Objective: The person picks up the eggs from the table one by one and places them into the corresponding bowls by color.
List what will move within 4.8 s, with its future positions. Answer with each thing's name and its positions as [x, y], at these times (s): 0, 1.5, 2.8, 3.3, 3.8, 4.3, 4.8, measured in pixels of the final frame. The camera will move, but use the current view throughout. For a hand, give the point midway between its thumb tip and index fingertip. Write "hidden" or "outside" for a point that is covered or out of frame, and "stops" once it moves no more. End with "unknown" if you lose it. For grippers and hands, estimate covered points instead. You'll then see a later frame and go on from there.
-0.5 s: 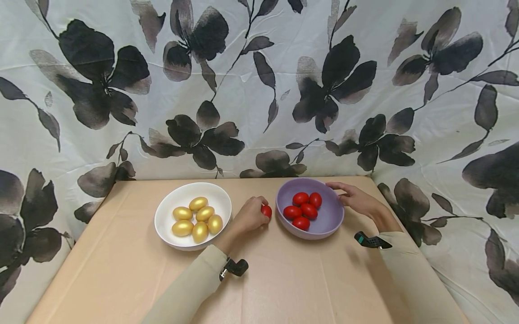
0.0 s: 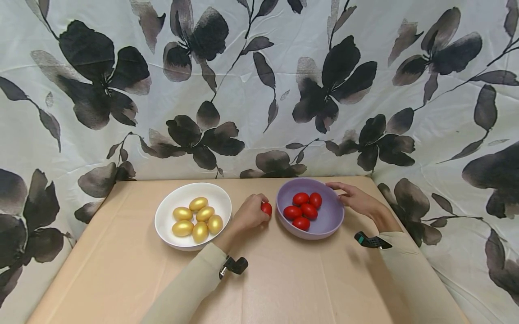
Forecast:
red egg: [267, 208] [269, 198] [283, 195] [289, 199] [292, 203] [293, 207] [297, 212]
left hand: [267, 210] [268, 201] [283, 197] [290, 201] [292, 204] [294, 207] [298, 212]

